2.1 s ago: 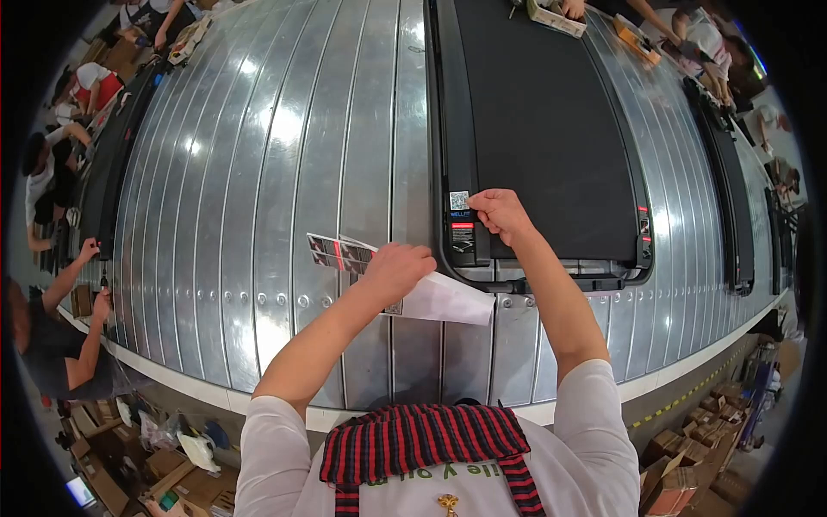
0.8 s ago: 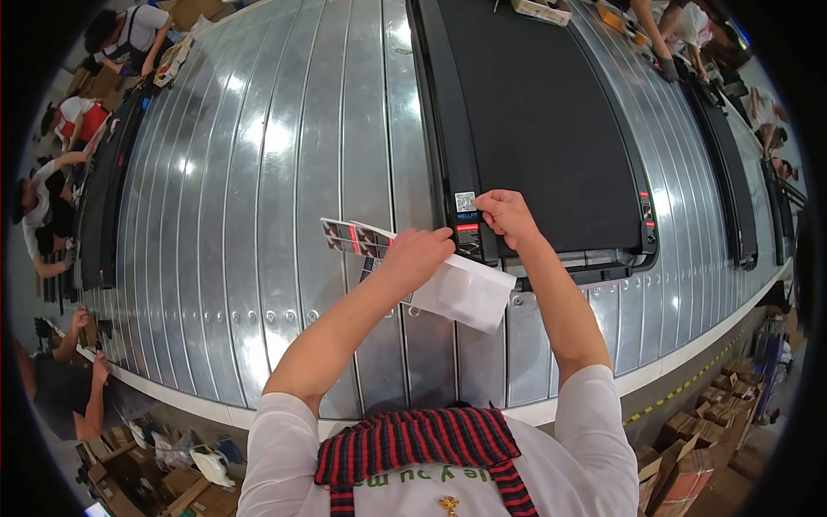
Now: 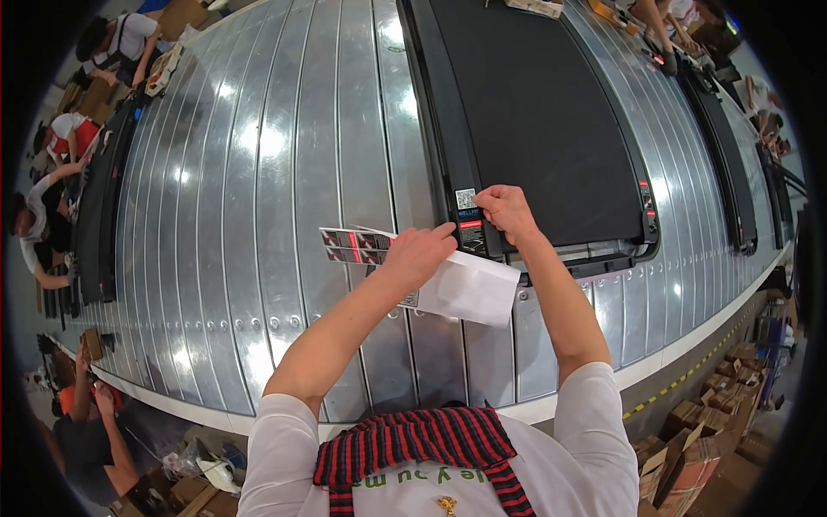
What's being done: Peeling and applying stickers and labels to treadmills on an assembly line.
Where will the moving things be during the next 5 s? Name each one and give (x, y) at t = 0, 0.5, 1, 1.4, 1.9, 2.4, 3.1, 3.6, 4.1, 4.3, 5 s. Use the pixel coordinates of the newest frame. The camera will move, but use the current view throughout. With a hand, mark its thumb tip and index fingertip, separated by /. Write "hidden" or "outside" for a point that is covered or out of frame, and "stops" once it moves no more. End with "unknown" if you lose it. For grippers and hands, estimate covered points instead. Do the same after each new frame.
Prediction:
white backing sheets of warning and QR stickers: (424, 278) (421, 276) (426, 271) (427, 271) (386, 344) (246, 383) (188, 428) (180, 441) (191, 441) (206, 434) (226, 442)
red and black warning sticker: hidden hidden hidden hidden hidden (256, 423) (207, 448) hidden hidden hidden hidden
left hand: (434, 258)/(440, 249) (434, 256)/(439, 250) (438, 254)/(447, 242) (440, 252)/(449, 242) (372, 337)/(377, 333) (232, 409)/(233, 388) (183, 441)/(182, 415) (180, 448)/(183, 424) (210, 466)/(218, 449) (228, 462)/(238, 445) (245, 458)/(243, 445)
right hand: (476, 199)/(476, 204) (478, 198)/(479, 203) (477, 197)/(477, 201) (477, 197)/(478, 202) (455, 222)/(456, 210) (354, 330)/(339, 320) (229, 468)/(220, 461) (205, 454)/(197, 450) (235, 469)/(233, 462) (255, 465)/(254, 458) (258, 454)/(259, 452)

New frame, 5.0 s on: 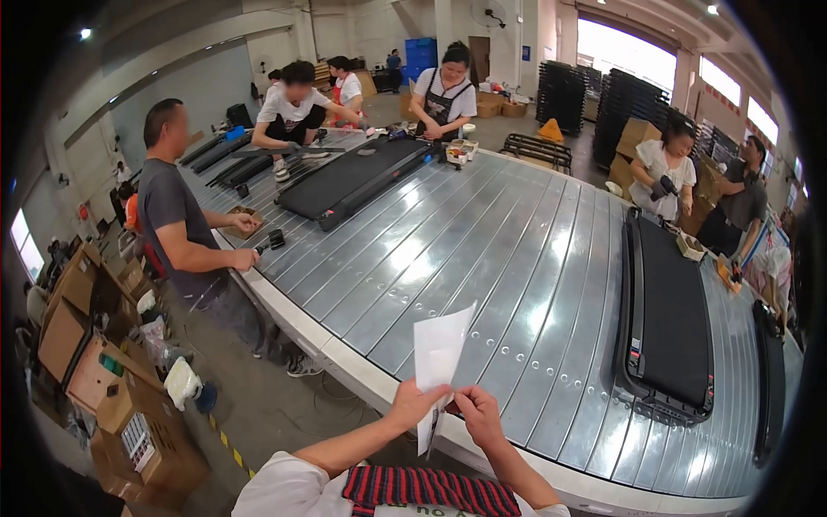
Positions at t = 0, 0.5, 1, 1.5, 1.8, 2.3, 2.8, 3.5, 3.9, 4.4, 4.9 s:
white backing sheets of warning and QR stickers: (438, 368) (336, 376) (276, 358) (268, 320) (277, 294) (311, 292) (314, 299) (318, 304) (318, 314) (239, 284) (333, 328)
red and black warning sticker: hidden hidden hidden hidden (343, 251) (328, 259) hidden hidden (320, 290) (351, 299) (359, 353)
left hand: (448, 388)/(446, 383) (340, 377)/(345, 369) (289, 368)/(295, 363) (273, 326)/(278, 323) (273, 306)/(280, 302) (293, 299)/(300, 290) (311, 301)/(312, 297) (312, 311)/(314, 308) (306, 321)/(312, 316) (244, 288)/(255, 287) (307, 339)/(314, 341)
right hand: (459, 395)/(454, 397) (364, 386)/(364, 379) (277, 374)/(266, 365) (279, 345)/(275, 340) (328, 297)/(342, 266) (328, 293)/(333, 281) (319, 294)/(323, 251) (338, 299)/(332, 275) (333, 315)/(324, 291) (356, 304)/(358, 303) (366, 343)/(367, 347)

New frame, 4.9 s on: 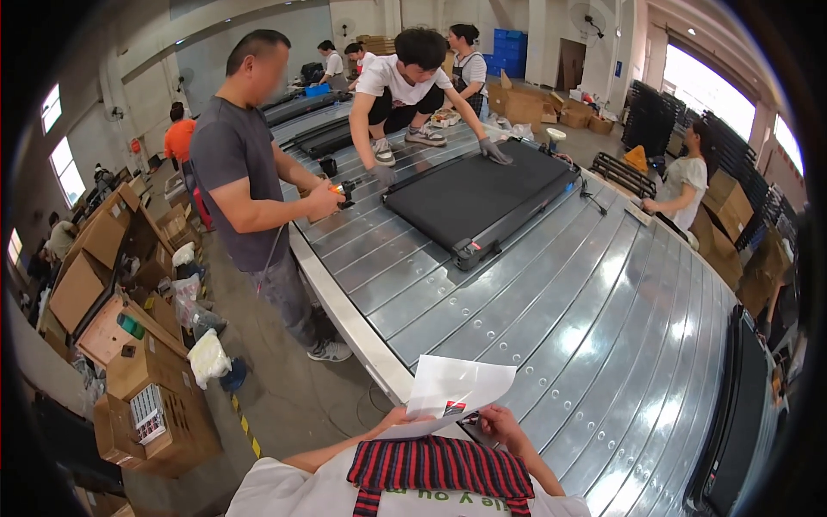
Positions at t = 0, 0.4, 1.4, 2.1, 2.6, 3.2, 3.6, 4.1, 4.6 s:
white backing sheets of warning and QR stickers: (452, 394) (452, 392) (463, 384) (457, 376) (453, 374) (446, 370) (447, 372) (444, 374) (434, 379)
left hand: (428, 419)/(432, 415) (429, 414)/(437, 412) (435, 418)/(438, 403) (428, 407)/(431, 392) (423, 404)/(427, 389) (418, 402)/(422, 385) (417, 400)/(419, 384) (416, 398)/(416, 388) (407, 399)/(408, 391)
right hand: (482, 410)/(482, 416) (482, 414)/(482, 418) (491, 405)/(492, 411) (484, 397)/(485, 401) (492, 389)/(485, 397) (492, 378)/(478, 383) (484, 388)/(478, 397) (483, 379)/(475, 382) (476, 376)/(468, 380)

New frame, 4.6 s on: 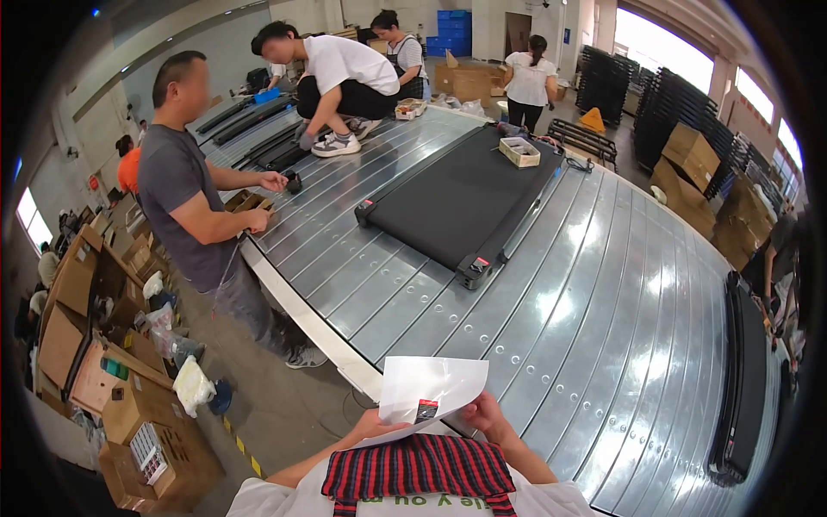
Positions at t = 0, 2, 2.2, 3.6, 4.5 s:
white backing sheets of warning and QR stickers: (429, 397) (394, 339) (388, 330) (437, 273) (446, 280)
red and black warning sticker: hidden (443, 366) (445, 365) (487, 241) (490, 241)
left hand: (405, 426)/(403, 413) (368, 362)/(377, 353) (357, 344)/(365, 342) (446, 266)/(449, 265) (463, 269)/(465, 268)
right hand: (472, 386)/(464, 392) (464, 380)/(457, 384) (468, 383)/(460, 389) (501, 265)/(501, 269) (501, 266)/(502, 269)

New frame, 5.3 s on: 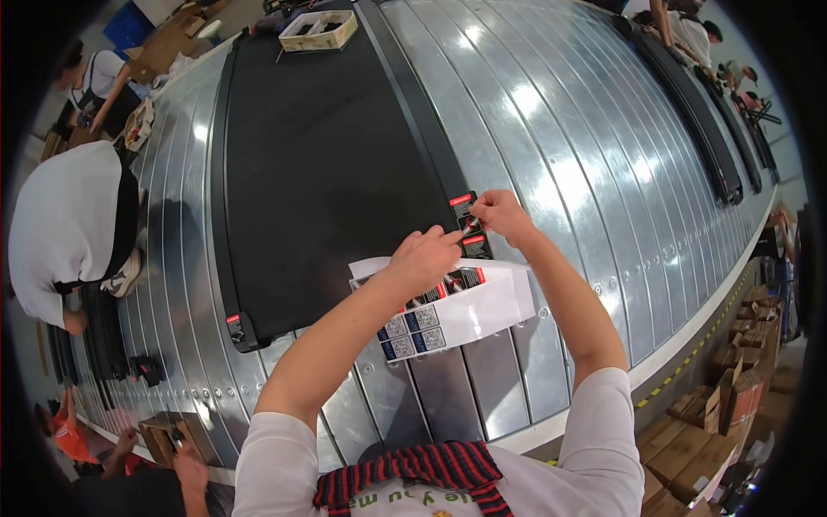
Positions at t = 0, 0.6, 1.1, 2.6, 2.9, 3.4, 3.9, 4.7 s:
white backing sheets of warning and QR stickers: (443, 305) (443, 304) (394, 425) (203, 462) (195, 454) (181, 459) (165, 455) (222, 456)
left hand: (449, 269)/(447, 263) (448, 265)/(447, 261) (352, 436)/(355, 428) (189, 466)/(194, 446) (187, 455)/(189, 437) (183, 461)/(180, 438) (183, 464)/(189, 451) (252, 473)/(259, 461)
right hand: (471, 209)/(475, 213) (454, 203)/(478, 194) (502, 334)/(498, 344) (251, 501)/(248, 483) (241, 490)/(237, 479) (215, 498)/(209, 487) (213, 509)/(199, 507) (273, 501)/(268, 494)

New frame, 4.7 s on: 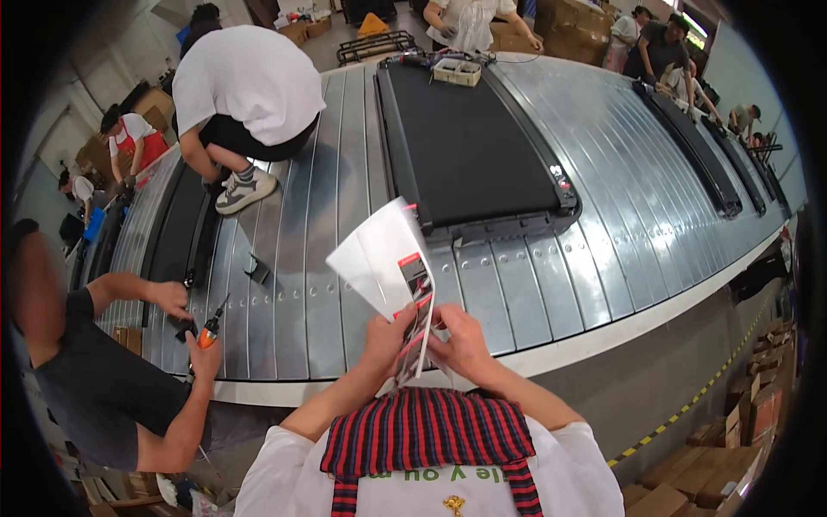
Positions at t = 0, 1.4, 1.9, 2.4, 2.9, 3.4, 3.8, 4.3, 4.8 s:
white backing sheets of warning and QR stickers: (392, 278) (408, 267) (389, 275) (365, 240) (350, 245) (343, 262) (349, 266) (345, 276) (347, 284)
left hand: (411, 306)/(416, 302) (421, 291)/(422, 277) (401, 294)/(405, 283) (367, 281)/(379, 264) (359, 294)/(371, 270) (363, 294)/(365, 278) (360, 294)/(361, 275) (353, 302)/(359, 285) (337, 294)/(348, 282)
right hand: (428, 335)/(431, 318) (430, 323)/(430, 306) (413, 326)/(413, 305) (399, 322)/(391, 294) (393, 319)/(389, 301) (377, 323)/(380, 301) (375, 322)/(377, 304) (359, 328)/(364, 312) (373, 323)/(368, 303)

